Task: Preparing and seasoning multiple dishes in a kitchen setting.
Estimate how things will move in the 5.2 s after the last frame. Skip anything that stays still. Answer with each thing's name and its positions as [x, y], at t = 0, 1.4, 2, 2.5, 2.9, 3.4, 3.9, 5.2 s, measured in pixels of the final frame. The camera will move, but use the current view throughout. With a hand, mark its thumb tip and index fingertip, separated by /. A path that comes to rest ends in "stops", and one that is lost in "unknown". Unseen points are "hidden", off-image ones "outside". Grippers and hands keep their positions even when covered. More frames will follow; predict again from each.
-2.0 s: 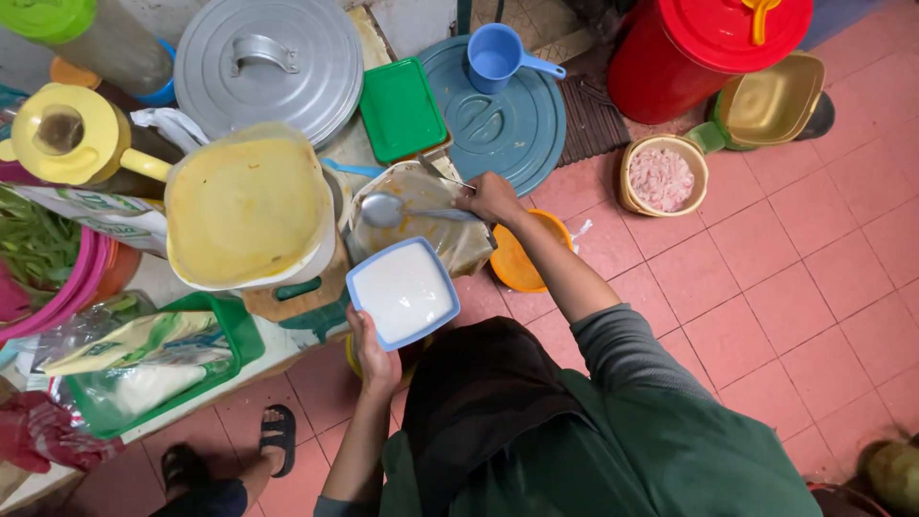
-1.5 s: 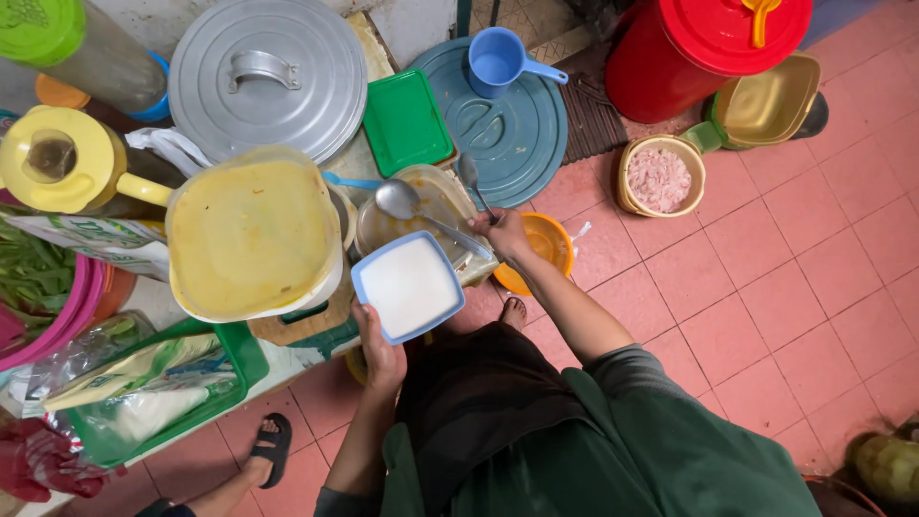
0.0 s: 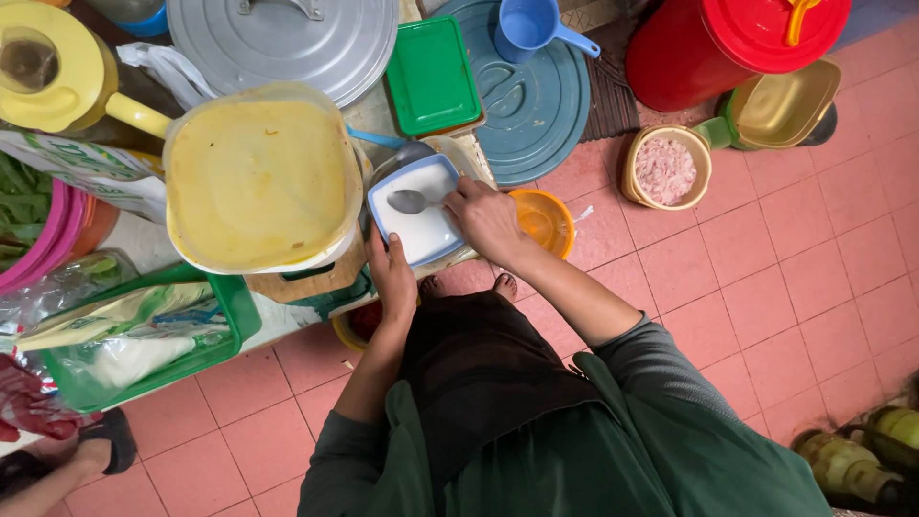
small metal spoon: [424, 203] [431, 190] [440, 197] [446, 205] [448, 204] [453, 201] stops
left hand: [394, 236]/[378, 216] [394, 251]/[382, 235] [421, 221]/[417, 199] [437, 220]/[438, 205] [436, 216]/[438, 213] [422, 236]/[422, 229] [401, 299]/[399, 291] [425, 285]/[416, 272]
right hand: [447, 210]/[450, 203] [460, 202]/[456, 194] [471, 212]/[473, 205] [476, 223]/[479, 212] [476, 221]/[480, 212] [483, 217]/[483, 206] [480, 191]/[482, 191] [467, 185]/[474, 179]

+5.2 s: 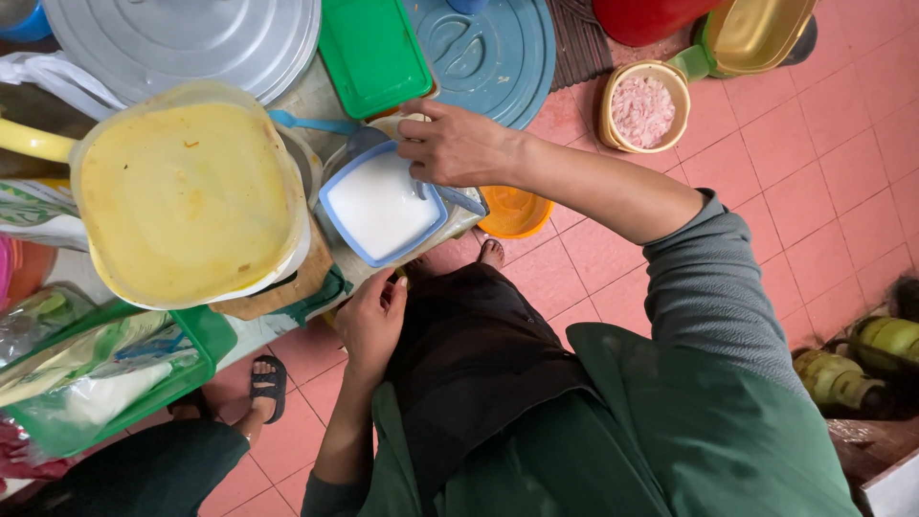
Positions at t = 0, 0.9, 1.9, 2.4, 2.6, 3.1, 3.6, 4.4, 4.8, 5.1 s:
square blue plastic bowl: [382, 203] [382, 203] [382, 203] [382, 203] [382, 203] [381, 199] [387, 203] [561, 264] [650, 336] [688, 376]
small metal spoon: [421, 187] [432, 201] [473, 167] [463, 188] [451, 184] [399, 175] [403, 166] [587, 234] [689, 371] [702, 411]
left hand: [402, 280]/[390, 268] [403, 271]/[393, 260] [418, 256]/[409, 243] [442, 216]/[432, 214] [424, 233]/[420, 234] [351, 255]/[335, 238] [349, 251]/[345, 227] [518, 252]/[517, 226] [606, 314]/[598, 277] [644, 348]/[635, 312]
right hand: [430, 171]/[436, 164] [445, 187]/[448, 180] [517, 139]/[521, 136] [516, 181]/[502, 167] [507, 186]/[495, 171] [427, 182]/[433, 152] [434, 184]/[441, 187] [611, 265]/[610, 264] [718, 390]/[732, 394] [722, 427]/[735, 432]

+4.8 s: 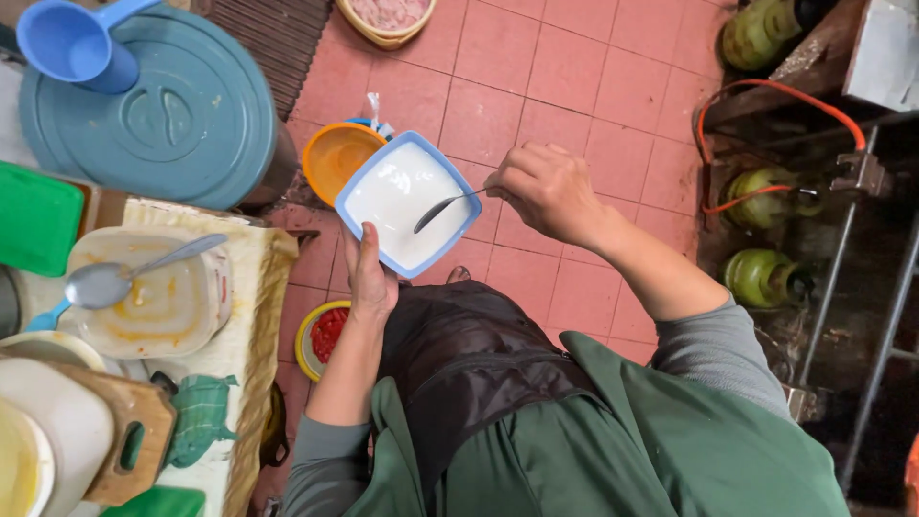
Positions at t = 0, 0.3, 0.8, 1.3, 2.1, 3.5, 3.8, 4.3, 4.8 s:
square blue plastic bowl: [408, 204] [469, 200] [495, 199] [463, 203] [303, 199] [208, 174] [208, 163] [210, 144] [226, 134]
small metal spoon: [447, 204] [504, 218] [526, 216] [489, 232] [319, 213] [235, 198] [232, 185] [258, 140] outside
left hand: [366, 223]/[358, 194] [427, 214]/[418, 187] [456, 211]/[445, 185] [426, 219]/[415, 191] [262, 231]/[258, 205] [169, 212]/[167, 193] [168, 201]/[167, 185] [169, 183]/[165, 167] [184, 175]/[185, 162]
right hand: [487, 192]/[495, 186] [537, 212]/[542, 207] [558, 214]/[563, 206] [521, 222]/[533, 214] [356, 193]/[358, 185] [267, 165]/[250, 161] [264, 151]/[249, 146] [283, 99]/[279, 88] outside

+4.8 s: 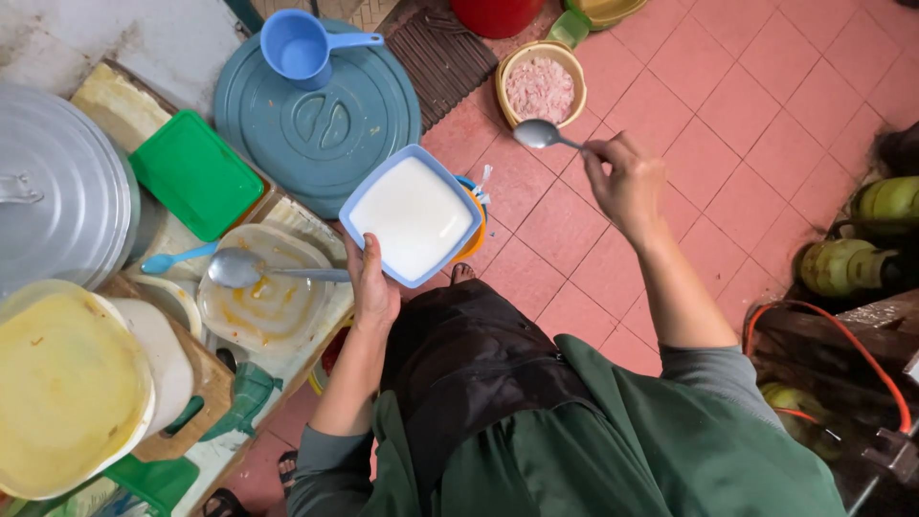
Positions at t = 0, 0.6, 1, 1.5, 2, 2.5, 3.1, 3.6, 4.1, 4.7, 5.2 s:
square blue plastic bowl: [411, 215] [448, 210] [448, 206] [449, 204] [456, 206] [495, 237] [614, 346] [710, 478] outside outside outside
small metal spoon: [551, 136] [484, 179] [488, 211] [496, 171] [469, 204] [517, 268] [650, 355] outside outside outside outside
left hand: [368, 238]/[360, 211] [409, 224]/[401, 200] [410, 221]/[404, 195] [411, 221]/[400, 195] [418, 219]/[411, 192] [457, 232]/[457, 206] [596, 322]/[601, 302] [713, 457]/[708, 432] outside outside outside
right hand: [585, 153]/[590, 151] [519, 186]/[524, 178] [529, 214]/[523, 200] [539, 169]/[546, 168] [517, 224]/[495, 204] [513, 289]/[527, 286] [648, 378]/[652, 376] outside outside outside outside

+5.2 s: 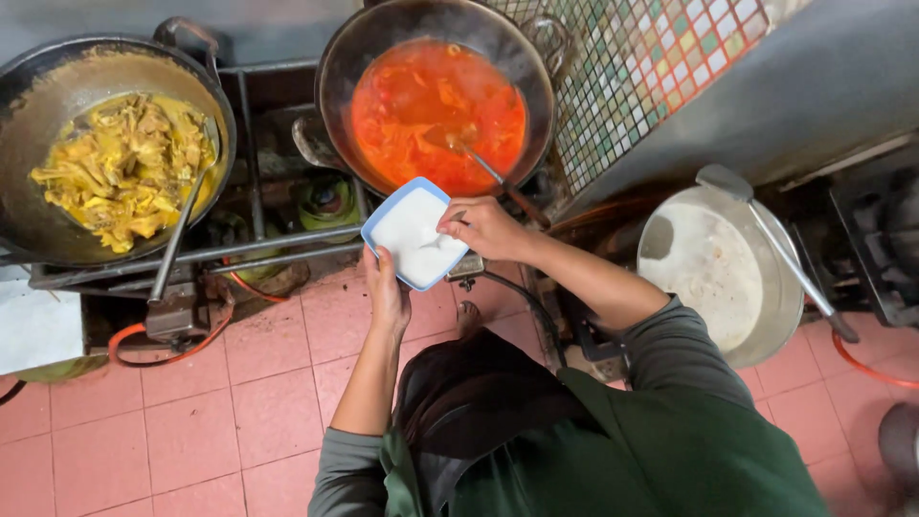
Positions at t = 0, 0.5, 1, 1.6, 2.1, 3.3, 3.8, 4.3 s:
square blue plastic bowl: [415, 234] [418, 162] [401, 139] [402, 125] [395, 115] [389, 103] stops
small metal spoon: [434, 240] [432, 124] [427, 134] [407, 99] hidden [404, 82] [408, 102] hidden
left hand: [379, 245]/[377, 227] [390, 171]/[384, 165] [375, 146]/[368, 144] [379, 134]/[371, 136] [373, 121]/[361, 123] [370, 104]/[356, 104] [361, 105]/[345, 105] [365, 103]/[341, 102]
right hand: [443, 227]/[441, 228] [444, 132]/[443, 132] [436, 127]/[432, 131] [415, 115]/[413, 112] [440, 123]/[435, 118] [412, 102]/[407, 95] [418, 97]/[413, 101] [424, 96]/[420, 96]

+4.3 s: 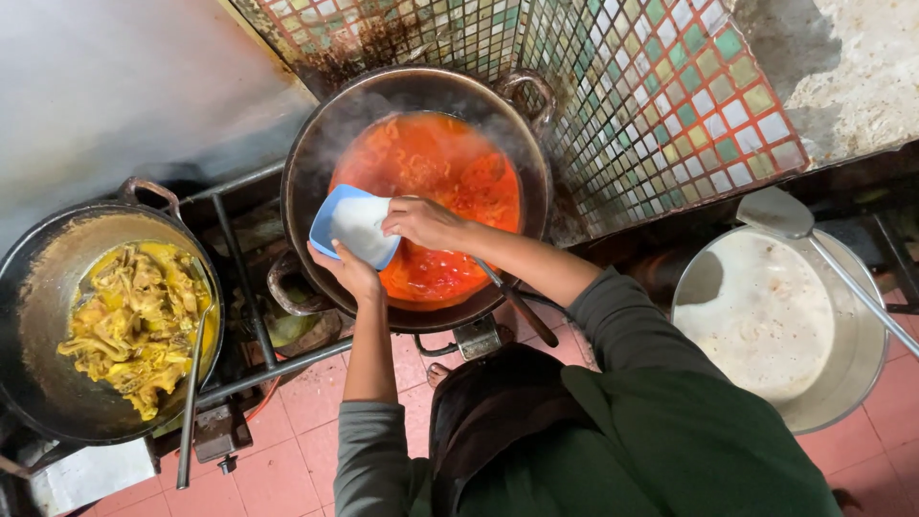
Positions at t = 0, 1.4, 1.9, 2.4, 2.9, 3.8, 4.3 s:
square blue plastic bowl: [356, 227] [366, 259] [328, 344] [304, 387] [310, 391] [331, 368] [332, 361]
small metal spoon: hidden [384, 290] [345, 366] [320, 411] [320, 416] [342, 393] [341, 385]
metal spatula with brown handle: [497, 280] [497, 280] [469, 236] [472, 287] [434, 276] [474, 202] [420, 220]
left hand: [331, 242]/[309, 239] [357, 286]/[346, 275] [351, 376]/[318, 356] [323, 421]/[293, 402] [324, 433]/[294, 407] [350, 413]/[318, 381] [350, 402]/[305, 374]
right hand: [390, 231]/[385, 231] [473, 304]/[465, 286] [508, 286]/[502, 264] [500, 314]/[519, 314] [468, 313]/[485, 317] [502, 241]/[512, 233] [455, 248]/[459, 248]

